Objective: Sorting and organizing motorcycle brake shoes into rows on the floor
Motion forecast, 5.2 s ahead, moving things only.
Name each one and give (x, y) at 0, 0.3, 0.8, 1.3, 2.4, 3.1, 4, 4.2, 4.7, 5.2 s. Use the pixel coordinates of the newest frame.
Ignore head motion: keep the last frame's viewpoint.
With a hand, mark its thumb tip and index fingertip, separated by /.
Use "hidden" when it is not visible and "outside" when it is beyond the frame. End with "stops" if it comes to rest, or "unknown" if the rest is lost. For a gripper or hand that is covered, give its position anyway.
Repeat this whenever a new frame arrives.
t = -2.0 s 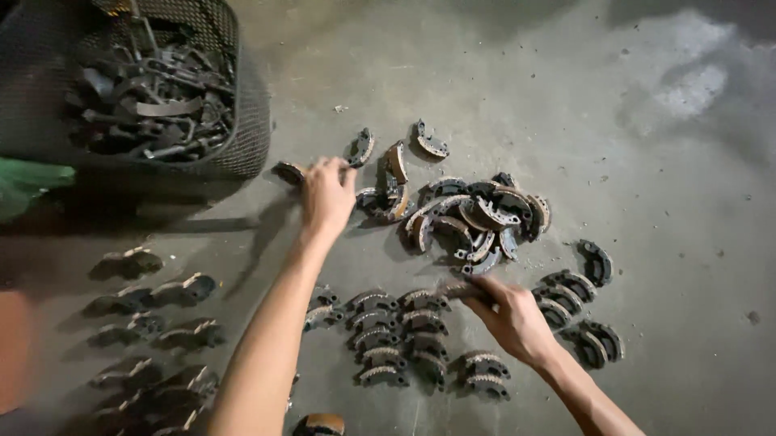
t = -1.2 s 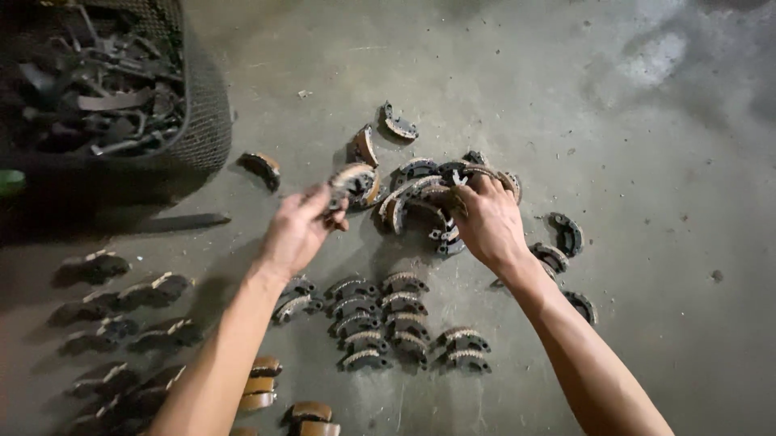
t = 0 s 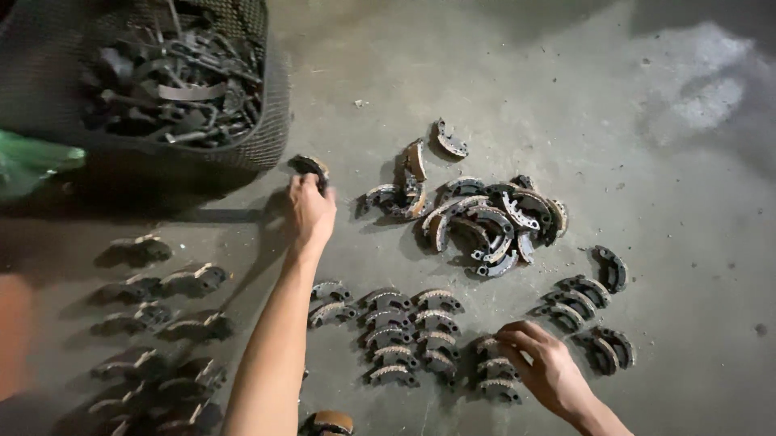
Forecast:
brake shoe with brown lining: (310, 168) (417, 170) stops
dark curved brake shoe: (378, 197) (378, 197) (368, 188) (430, 222) (424, 188) (420, 197) (403, 205) (413, 255) (402, 281) hidden
dark curved brake shoe: (611, 268) (611, 268) (611, 268) (611, 268) (630, 270) (634, 383) stops
dark curved brake shoe: (329, 292) (329, 292) (329, 292) (329, 292) (329, 292) (329, 292) (329, 292) (329, 292) (329, 292) (400, 260)
dark curved brake shoe: (492, 346) (493, 348) (495, 344) (540, 360) stops
left hand: (335, 192)/(319, 180) (368, 188)/(372, 171) (372, 201)/(368, 200) (425, 225)/(431, 220) (414, 251)/(413, 242) (425, 220)/(425, 206) (396, 214)/(391, 197) (403, 262)/(398, 238) (399, 287)/(387, 259) (387, 311)/(380, 296)
right hand: (500, 348)/(494, 340) (494, 351)/(486, 343) (499, 348)/(490, 340) (497, 305)/(491, 291) (613, 275)/(632, 269) (499, 244)/(518, 190) (511, 256)/(540, 195) (439, 279)/(457, 217) (411, 286)/(410, 262) (421, 274)/(411, 242)

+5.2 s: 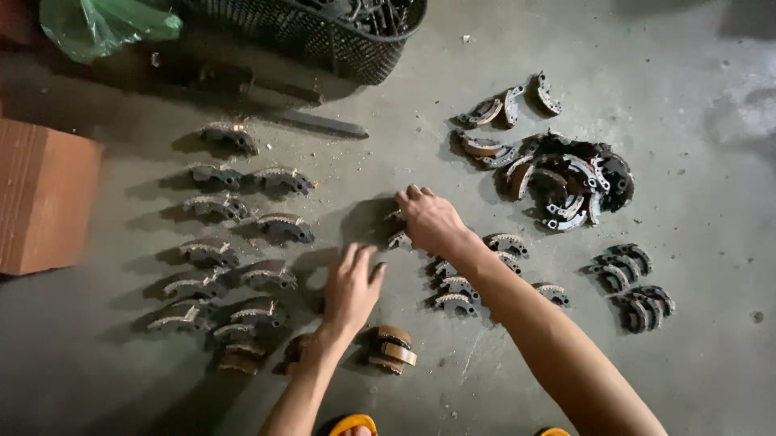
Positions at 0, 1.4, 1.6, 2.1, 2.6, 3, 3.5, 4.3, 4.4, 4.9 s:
dark curved brake shoe: hidden (339, 196) (289, 183) (287, 183) (275, 182) (313, 196) stops
dark curved brake shoe: (536, 295) (536, 295) (536, 295) (536, 295) (536, 295) (536, 295) (536, 295) (519, 261) (519, 261) (457, 249)
left hand: (382, 265)/(376, 251) (388, 319)/(387, 311) (383, 352)/(382, 341) (374, 378)/(375, 368) (368, 381)/(370, 374) (405, 374)/(407, 365) (419, 369)/(421, 360) (442, 407)/(443, 395) (452, 397)/(454, 388) (416, 288)/(406, 277)
right hand: (413, 232)/(405, 201) (355, 203)/(353, 197) (318, 182)/(321, 185) (314, 195)/(317, 184) (306, 188)/(302, 166) (360, 199)/(361, 168) (501, 250)/(499, 234) (506, 261)/(507, 244) (506, 257)/(510, 243) (461, 260)/(459, 236)

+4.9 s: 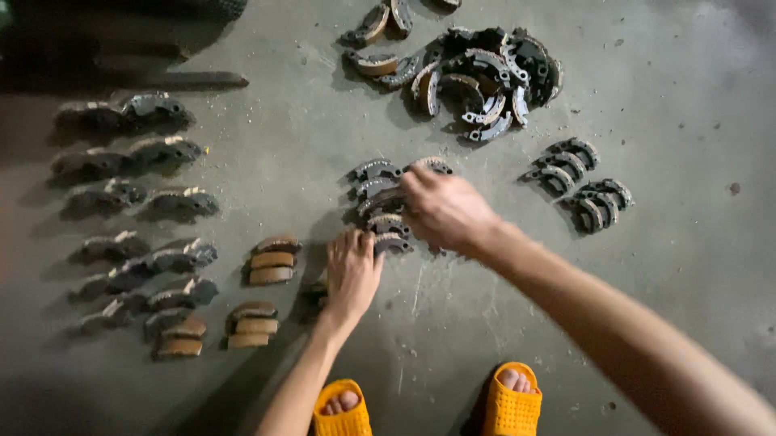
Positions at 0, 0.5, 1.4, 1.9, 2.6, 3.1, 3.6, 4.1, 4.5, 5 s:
dark curved brake shoe: (394, 199) (402, 206) (420, 223) (473, 192) (517, 215) (528, 207) (514, 204) (294, 215) (278, 206) (266, 207)
dark curved brake shoe: (382, 203) (393, 204) (452, 264) hidden hidden hidden hidden hidden hidden hidden
dark curved brake shoe: (495, 240) (495, 240) (495, 240) (495, 240) (495, 240) (584, 213) hidden hidden hidden hidden
left hand: (382, 253)/(369, 243) (390, 266)/(378, 252) (410, 231)/(403, 212) (403, 255)/(388, 234) (394, 264)/(390, 246) (406, 257)/(401, 241) (415, 292)/(407, 276) (381, 331)/(374, 313) (345, 341)/(344, 328) (356, 338)/(357, 324)
right hand: (421, 215)/(414, 189) (401, 215)/(399, 198) (424, 238)/(436, 202) (472, 207)/(480, 185) (518, 242)/(523, 216) (532, 229)/(544, 213) (530, 205)/(527, 192) (316, 218)/(306, 209) (301, 217)/(295, 196) (288, 217)/(278, 197)

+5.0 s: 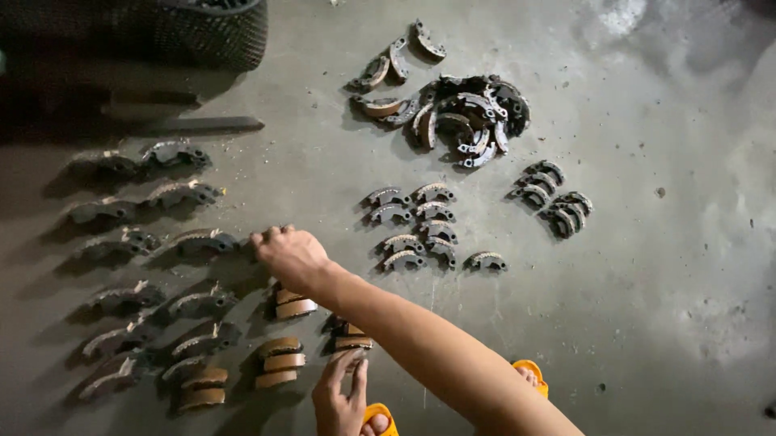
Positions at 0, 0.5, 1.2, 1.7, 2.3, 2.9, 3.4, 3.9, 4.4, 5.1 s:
dark curved brake shoe: (257, 246) (230, 255) stops
dark curved brake shoe: (486, 262) (486, 262) (398, 234) (409, 250) (416, 229) (345, 137) (331, 153) stops
dark curved brake shoe: (438, 231) (438, 231) (401, 244) (409, 255) (416, 234) (336, 169) stops
dark curved brake shoe: (441, 251) (441, 251) (441, 251) (412, 259) (420, 239) (458, 266) (458, 266) (453, 258) (442, 285) (442, 285)
dark curved brake shoe: (401, 245) (401, 245) (401, 245) (354, 249) (348, 180) (343, 190) stops
dark curved brake shoe: (404, 260) (404, 260) (404, 260) (404, 260) (404, 260) (404, 260) (404, 260) (365, 247) (411, 266) (409, 210)
dark curved brake shoe: (434, 194) (434, 194) (434, 194) (434, 194) (434, 194) (434, 194) (434, 194) (434, 194) (434, 194) (410, 203)
dark curved brake shoe: (435, 212) (435, 212) (435, 212) (435, 212) (435, 212) (435, 212) (435, 212) (435, 212) (435, 212) (409, 217)
left hand: (362, 367)/(361, 352) (373, 316)/(368, 306) (360, 281)/(351, 268) (345, 263)/(332, 253) (334, 192)/(331, 179) (368, 257)/(361, 236) (370, 257)/(365, 238) (354, 258)/(352, 238) (399, 271)/(396, 253) (397, 286)/(398, 277)
right hand: (276, 253)/(264, 234) (461, 213)/(458, 195) (415, 239)/(412, 228) (422, 260)/(425, 243) (412, 244)/(414, 221) (358, 141)/(344, 128) (394, 150)/(390, 143) (466, 269)/(459, 242) (417, 282)/(412, 237) (423, 216)/(419, 204)

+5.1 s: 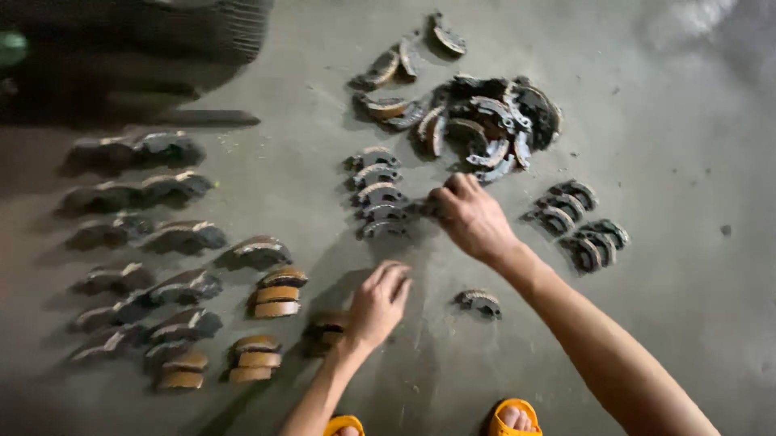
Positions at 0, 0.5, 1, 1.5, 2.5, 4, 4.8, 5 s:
dark curved brake shoe: (479, 303) (479, 303) (479, 303) (466, 294) (442, 278) (370, 243) (310, 248) (318, 250)
dark curved brake shoe: (430, 207) (337, 164) (210, 184) (238, 191) stops
dark curved brake shoe: (384, 229) (384, 229) (384, 229) (384, 229) (384, 229) (384, 229) (359, 236) (371, 256)
left hand: (408, 281)/(411, 273) (323, 319)/(322, 310) (287, 381)/(287, 372) (294, 366)/(297, 356) (352, 308)/(355, 303) (371, 254)/(357, 231) (332, 246)/(329, 261) (340, 251)/(333, 266)
right hand: (444, 216)/(442, 202) (355, 180)/(348, 160) (222, 194)/(224, 187) (281, 168)/(263, 140) (446, 286)/(450, 278) (402, 280)/(399, 276) (377, 249)/(376, 228) (387, 263)/(385, 248)

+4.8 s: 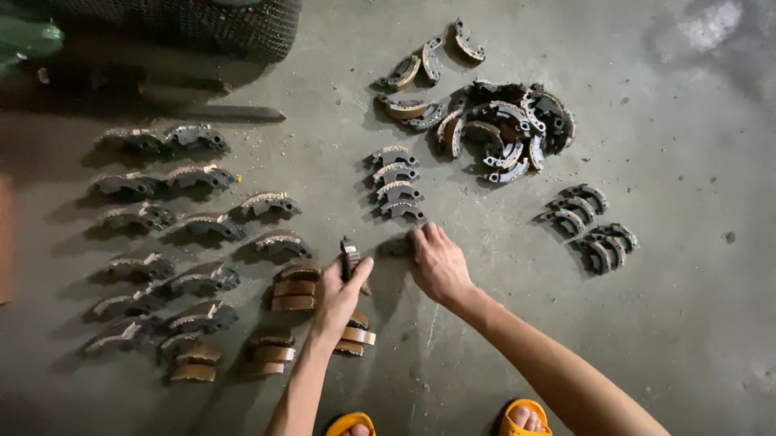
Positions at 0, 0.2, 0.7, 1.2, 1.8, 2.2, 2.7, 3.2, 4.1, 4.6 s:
dark curved brake shoe: (392, 156) (392, 156) (392, 156) (392, 156) (394, 154) (394, 177) (397, 185) (439, 258) (443, 268) (439, 276)
dark curved brake shoe: (394, 174) (394, 174) (394, 174) (394, 174) (394, 174) (394, 185) (424, 221) stops
dark curved brake shoe: (352, 262) (359, 263) (396, 287) (353, 280) (351, 280) (350, 277) (364, 259) (400, 277) (444, 301) (438, 311)
dark curved brake shoe: (398, 191) (398, 191) (398, 191) (389, 219) (412, 234) stops
dark curved brake shoe: (398, 247) (410, 269) (408, 286) (365, 284) (363, 283) (367, 280) (377, 255) (402, 257) (429, 275) (424, 282)
dark curved brake shoe: (401, 211) (401, 211) (401, 211) (392, 232) (409, 254) (409, 254) (409, 254) hidden hidden hidden
left hand: (374, 260)/(369, 274) (381, 264)/(373, 280) (402, 269)/(414, 282) (370, 301)/(378, 280) (370, 301)/(375, 285) (370, 295)/(380, 277) (398, 270)/(397, 260) (433, 279)/(421, 274) (471, 316)/(452, 302) (473, 321)/(454, 308)
right hand: (416, 261)/(416, 239) (426, 276)/(425, 261) (429, 259)/(414, 258) (405, 237)/(400, 201) (410, 153)/(404, 136) (412, 183)/(418, 171) (404, 185)/(397, 175) (453, 274)/(443, 250) (463, 302)/(458, 265) (458, 306)/(451, 274)

